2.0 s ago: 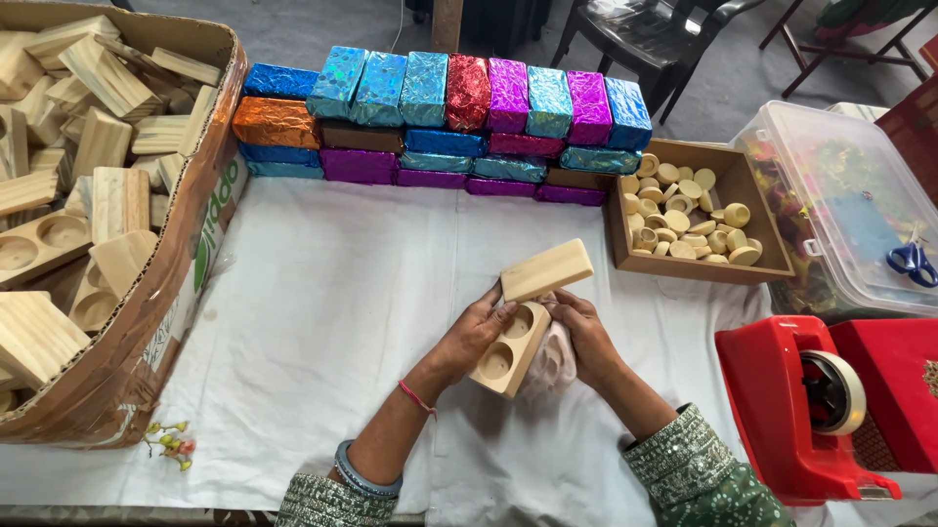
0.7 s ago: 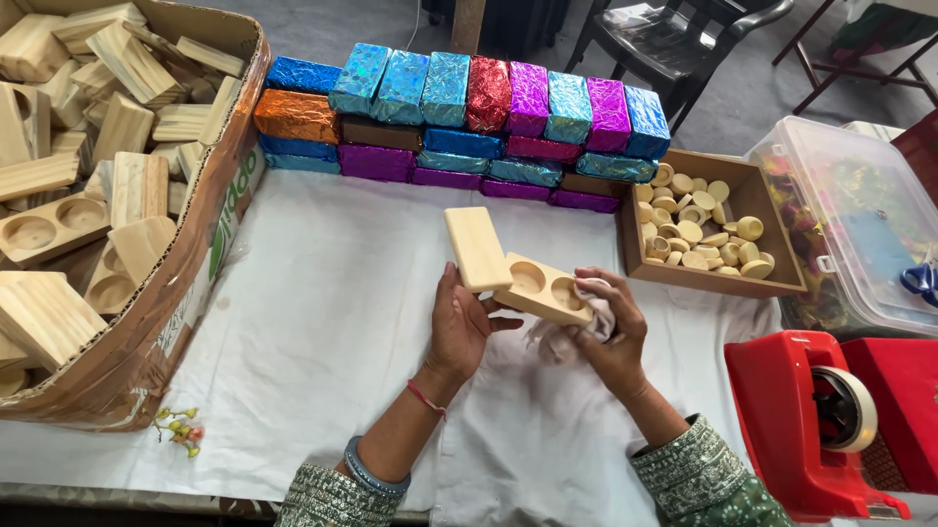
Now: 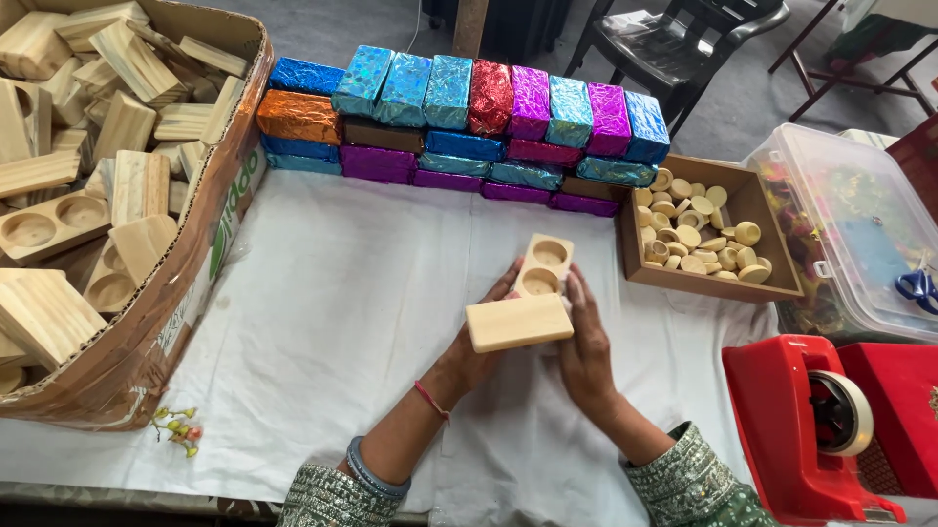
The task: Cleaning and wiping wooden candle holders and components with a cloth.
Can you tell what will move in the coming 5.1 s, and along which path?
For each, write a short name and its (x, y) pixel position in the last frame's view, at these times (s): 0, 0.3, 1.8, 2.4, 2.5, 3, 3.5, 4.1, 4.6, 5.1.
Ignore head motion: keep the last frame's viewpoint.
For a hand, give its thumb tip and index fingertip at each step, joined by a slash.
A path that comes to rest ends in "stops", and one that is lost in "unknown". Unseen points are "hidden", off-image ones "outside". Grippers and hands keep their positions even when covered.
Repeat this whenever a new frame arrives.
wooden two-hole holder with swivel lid: (533, 293) (511, 281) (510, 305) (509, 301) (516, 298) (511, 291) (520, 286) (508, 291) (528, 299) (544, 302)
pale pink wiping cloth: (566, 305) (540, 331) (563, 340) (537, 337) (542, 339) (515, 337) (511, 349) (556, 326) (530, 345) (539, 373)
left hand: (512, 293)/(525, 260) (492, 281)/(504, 250) (501, 291)/(513, 264) (497, 294)/(523, 275) (505, 300)/(520, 272) (495, 281)/(519, 297) (511, 299)/(515, 285) (478, 275)/(517, 284) (526, 307)/(521, 271) (528, 312)/(534, 271)
right hand: (565, 318)/(573, 272) (551, 335)/(545, 295) (587, 304)/(575, 287) (537, 336)/(542, 302) (538, 337)/(542, 302) (523, 364)/(503, 348) (519, 366)/(503, 338) (567, 328)/(560, 304) (534, 349)/(522, 314) (548, 343)/(536, 317)

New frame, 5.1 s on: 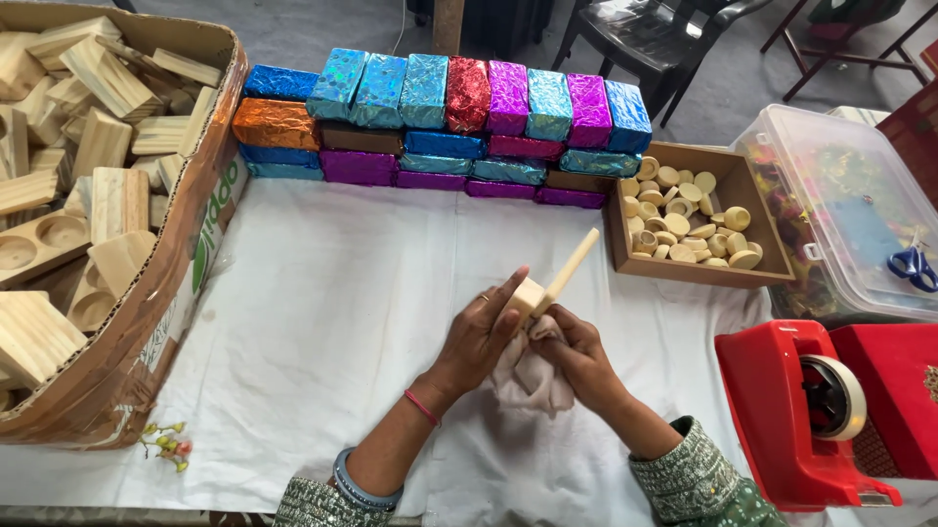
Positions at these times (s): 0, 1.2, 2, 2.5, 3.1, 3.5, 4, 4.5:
wooden two-hole holder with swivel lid: (533, 297) (540, 294) (547, 276) (505, 289) (530, 316) (514, 304) (519, 320) (479, 285)
pale pink wiping cloth: (533, 369) (563, 357) (526, 311) (507, 359) (575, 289) (561, 324) (555, 359) (516, 362)
left hand: (518, 309)/(523, 266) (528, 316)/(530, 271) (498, 296)/(513, 267) (489, 282)/(506, 273) (510, 295)/(540, 317) (487, 281)/(530, 308) (508, 293)/(535, 303) (456, 276)/(470, 270)
right hand: (541, 338)/(528, 312) (556, 317)/(540, 304) (534, 333)/(523, 300) (503, 405)/(480, 390) (577, 284)/(575, 256) (572, 294)/(562, 282) (545, 325)/(532, 313) (494, 372)/(508, 312)

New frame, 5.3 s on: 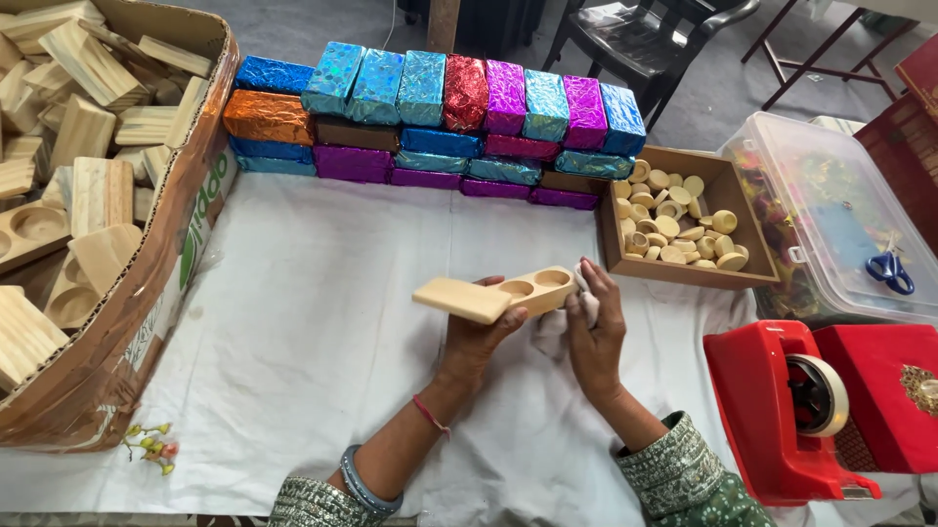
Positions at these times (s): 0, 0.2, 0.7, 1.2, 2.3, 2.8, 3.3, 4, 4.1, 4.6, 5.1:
wooden two-hole holder with swivel lid: (506, 294) (502, 296) (508, 290) (519, 298) (523, 345) (512, 327) (472, 292) (461, 276) (456, 275) (486, 272) (485, 276)
pale pink wiping cloth: (566, 319) (544, 309) (569, 302) (545, 316) (547, 366) (546, 346) (524, 357) (523, 326) (514, 330) (520, 322) (511, 321)
left hand: (523, 312)/(500, 280) (526, 311)/(496, 283) (486, 288)/(495, 288) (499, 301)/(512, 294) (527, 332)/(520, 265) (513, 308)/(504, 257) (463, 277)/(471, 261) (456, 278)/(449, 257) (452, 277)/(441, 255) (496, 292)/(493, 292) (493, 296)/(490, 278)
right hand: (569, 298)/(578, 265) (540, 318)/(550, 273) (561, 313)/(565, 285) (515, 352)/(501, 336) (549, 324)/(531, 312) (533, 329)/(527, 309) (509, 353)/(524, 308) (520, 343)/(527, 294) (513, 352)/(516, 302) (531, 332)/(524, 309) (512, 348)/(505, 315)

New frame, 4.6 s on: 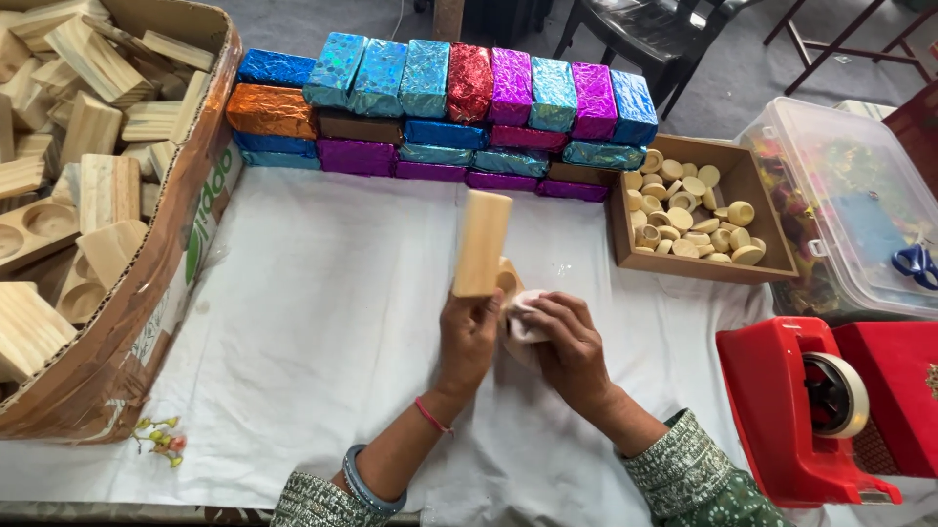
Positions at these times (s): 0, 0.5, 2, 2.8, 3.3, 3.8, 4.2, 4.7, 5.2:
wooden two-hole holder with swivel lid: (488, 271) (487, 276) (532, 297) (511, 329) (512, 315) (524, 312) (525, 322) (508, 322) (527, 326)
pale pink wiping cloth: (523, 322) (514, 321) (525, 347) (547, 304) (556, 306) (601, 302) (609, 286) (540, 315) (554, 329)
left hand: (498, 292)/(496, 291) (496, 296)/(492, 277) (524, 307)/(529, 288) (534, 333)/(529, 296) (511, 309)/(518, 281) (520, 339)/(532, 312) (513, 348)/(504, 284) (509, 348)/(498, 292) (509, 329)/(530, 299)
right hand: (535, 332)/(526, 308) (515, 348)/(508, 314) (526, 356)/(519, 320) (546, 316)/(537, 281) (560, 285)/(561, 256) (601, 283)/(593, 260) (605, 281)/(607, 253) (546, 329)/(541, 295) (553, 344)/(540, 311)

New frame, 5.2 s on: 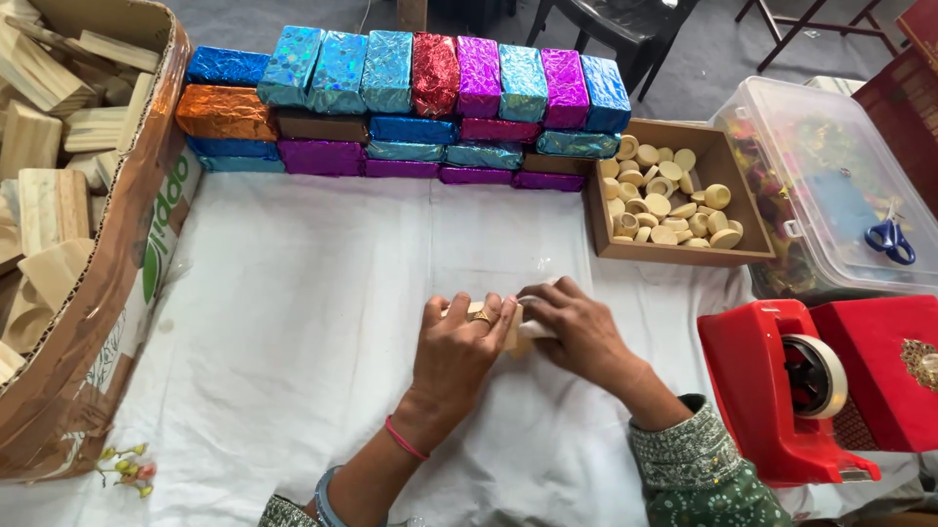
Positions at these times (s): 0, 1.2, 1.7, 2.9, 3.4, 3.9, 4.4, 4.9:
wooden two-hole holder with swivel lid: (506, 322) (499, 303) (502, 303) (506, 293) (501, 309) (510, 289) (508, 293) (508, 307)
pale pink wiping cloth: (535, 322) (559, 282) (564, 294) (550, 282) (530, 304) (527, 318) (549, 315) (547, 332)
left hand: (488, 326)/(508, 294) (484, 327)/(474, 274) (485, 323)/(480, 271) (509, 315)/(482, 281) (488, 292)/(515, 302) (503, 307)/(493, 277) (476, 288)/(509, 296) (480, 284)/(519, 311)
right hand: (534, 338)/(520, 305) (554, 292)/(550, 270) (561, 282)/(557, 260) (545, 302)/(542, 280) (527, 324)/(515, 295) (519, 340)/(505, 302) (544, 306)/(538, 284) (528, 327)/(520, 289)

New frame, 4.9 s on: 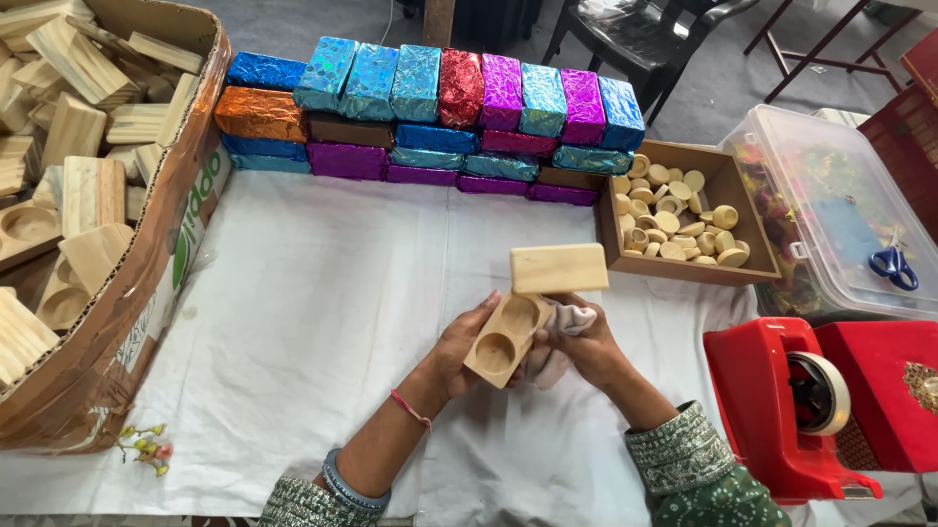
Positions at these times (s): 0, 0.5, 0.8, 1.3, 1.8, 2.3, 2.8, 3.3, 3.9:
wooden two-hole holder with swivel lid: (520, 313) (488, 290) (463, 274) (472, 282) (496, 276) (469, 266) (482, 281) (510, 288) (501, 278)
pale pink wiping cloth: (557, 340) (525, 345) (515, 371) (526, 361) (519, 334) (548, 346) (544, 336) (567, 320) (507, 379)
left hand: (493, 290)/(530, 317) (470, 281)/(491, 287) (441, 270)/(459, 268) (456, 281)/(463, 271) (506, 303)/(484, 271) (475, 288)/(465, 277) (484, 292)/(476, 278) (506, 309)/(504, 296) (500, 302)/(492, 276)
right hand: (538, 334)/(532, 296) (529, 356)/(510, 304) (528, 374)/(498, 346) (510, 359)/(519, 324) (526, 355)/(514, 304) (553, 325)/(541, 315) (545, 313)/(564, 273) (562, 300)/(589, 263) (513, 384)/(500, 362)

